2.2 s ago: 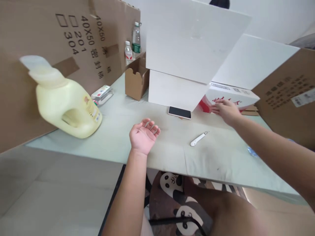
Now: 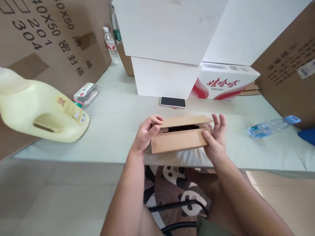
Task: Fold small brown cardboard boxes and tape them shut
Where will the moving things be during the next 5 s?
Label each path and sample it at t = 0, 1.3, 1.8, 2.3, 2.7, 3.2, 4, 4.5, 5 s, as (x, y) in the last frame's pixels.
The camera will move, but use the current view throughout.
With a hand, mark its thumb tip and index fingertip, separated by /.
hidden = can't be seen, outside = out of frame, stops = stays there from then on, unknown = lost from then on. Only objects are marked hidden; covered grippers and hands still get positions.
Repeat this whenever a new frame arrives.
small brown cardboard box: (180, 134) (179, 122) (169, 125) (170, 125) (171, 124) (170, 125) (171, 125) (165, 119) (175, 117)
white utility knife: (198, 129) (198, 129) (198, 129) (199, 122) (232, 147) (207, 155) (225, 159) (196, 136) (196, 133)
left hand: (160, 125)/(161, 126) (170, 138)/(164, 146) (162, 124)/(158, 111) unknown
right hand: (203, 131)/(215, 115) (203, 135)/(195, 124) (190, 138)/(185, 125) (201, 128)/(198, 125) (208, 136)/(222, 140) (186, 143)/(184, 141) (196, 148)/(191, 148) (200, 134)/(194, 127) (189, 138)/(192, 131)

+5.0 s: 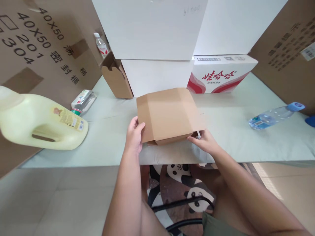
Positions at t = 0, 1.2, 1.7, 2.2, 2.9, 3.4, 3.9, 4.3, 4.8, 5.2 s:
small brown cardboard box: (170, 117) (167, 128) (167, 119) outside (250, 85) stops
small brown cardboard box: (117, 77) (117, 77) (117, 77) (117, 77) (117, 77) (116, 77) (116, 106) (178, 133) (185, 132) (175, 129)
left hand: (146, 123)/(143, 118) (141, 124)/(139, 124) (137, 123)/(140, 118) (143, 123)/(152, 113) (170, 148)/(173, 150) (151, 143)/(158, 143) (90, 134)/(92, 135) (132, 127)/(145, 119) (154, 118)/(157, 115) (142, 118)/(146, 116)
right hand: (186, 136)/(189, 129) (204, 123)/(202, 125) (210, 123)/(215, 131) outside (194, 99)/(194, 97) (114, 78)/(117, 82) (126, 112)/(135, 118) (203, 132)/(198, 133) (208, 133)/(214, 123) (208, 134)/(206, 120)

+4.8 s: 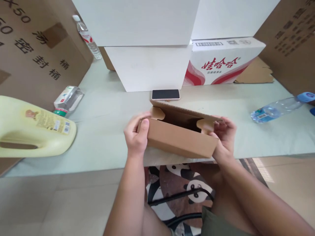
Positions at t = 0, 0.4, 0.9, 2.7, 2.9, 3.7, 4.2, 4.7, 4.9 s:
small brown cardboard box: (182, 131) (171, 128) (172, 117) (168, 129) (168, 129) (168, 129) (166, 130) (157, 124) (156, 116)
white utility knife: hidden hidden hidden (220, 162) (209, 162) (206, 166) (206, 167) (227, 136) (196, 129)
left hand: (146, 119)/(149, 114) (133, 118)/(138, 115) (146, 121)/(159, 130) (152, 123)/(150, 114) (153, 122)/(150, 113) (152, 122)/(152, 115) (152, 123)/(151, 114) (138, 120)/(135, 111) (130, 120)/(129, 115)
right hand: (208, 132)/(215, 121) (208, 134)/(206, 117) (190, 141)/(196, 112) (205, 159)/(195, 151) (194, 151)/(188, 145) (188, 151)/(181, 152) (189, 153)/(182, 153) (216, 133)/(213, 126) (198, 132)/(193, 120)

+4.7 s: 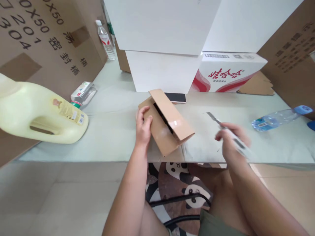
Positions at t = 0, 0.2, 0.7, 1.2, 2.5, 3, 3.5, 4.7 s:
small brown cardboard box: (166, 123) (164, 116) (170, 116) (177, 118) (187, 166) (181, 152) (168, 121) (267, 80)
white utility knife: (231, 136) (201, 131) hidden hidden (195, 120) stops
left hand: (151, 115)/(148, 108) (142, 116)/(141, 112) (151, 121)/(145, 110) (159, 122)/(159, 122) (165, 133)/(161, 129) unknown
right hand: (221, 132)/(218, 127) (202, 133)/(197, 122) (195, 131)/(193, 118) (202, 125)/(203, 128) (208, 132)/(208, 132) (220, 119)/(203, 127) (203, 124)/(199, 123) (303, 82)/(308, 82)

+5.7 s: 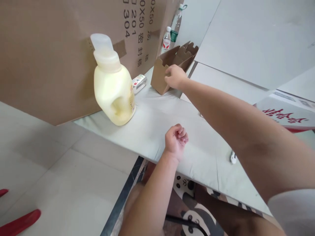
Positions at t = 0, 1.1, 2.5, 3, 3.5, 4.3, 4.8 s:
small brown cardboard box: hidden outside (277, 142) outside outside (274, 161) (282, 164)
white utility knife: (233, 157) (233, 157) (233, 157) (233, 157) (233, 157) (238, 151) outside
left hand: (181, 128)/(176, 134) (215, 129)/(210, 126) (189, 119)/(186, 118) (218, 144)/(209, 160) (219, 131)/(203, 117) (219, 132)/(206, 120) (222, 133)/(209, 121)

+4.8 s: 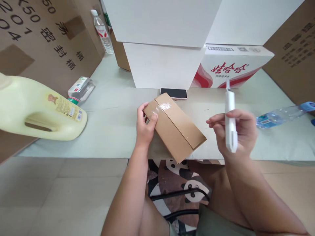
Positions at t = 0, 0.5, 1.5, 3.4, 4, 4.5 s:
small brown cardboard box: (175, 127) (188, 136) (189, 134) (171, 121) (179, 120) (178, 118)
white utility knife: (230, 118) (209, 126) (210, 131) hidden hidden hidden
left hand: (157, 113)/(149, 104) (175, 122)/(164, 111) (175, 121)/(166, 110) unknown
right hand: (217, 125)/(226, 119) (200, 121)/(194, 120) (201, 126)/(195, 126) (190, 146)/(191, 131) (195, 135)/(198, 129) (196, 134)/(197, 124)

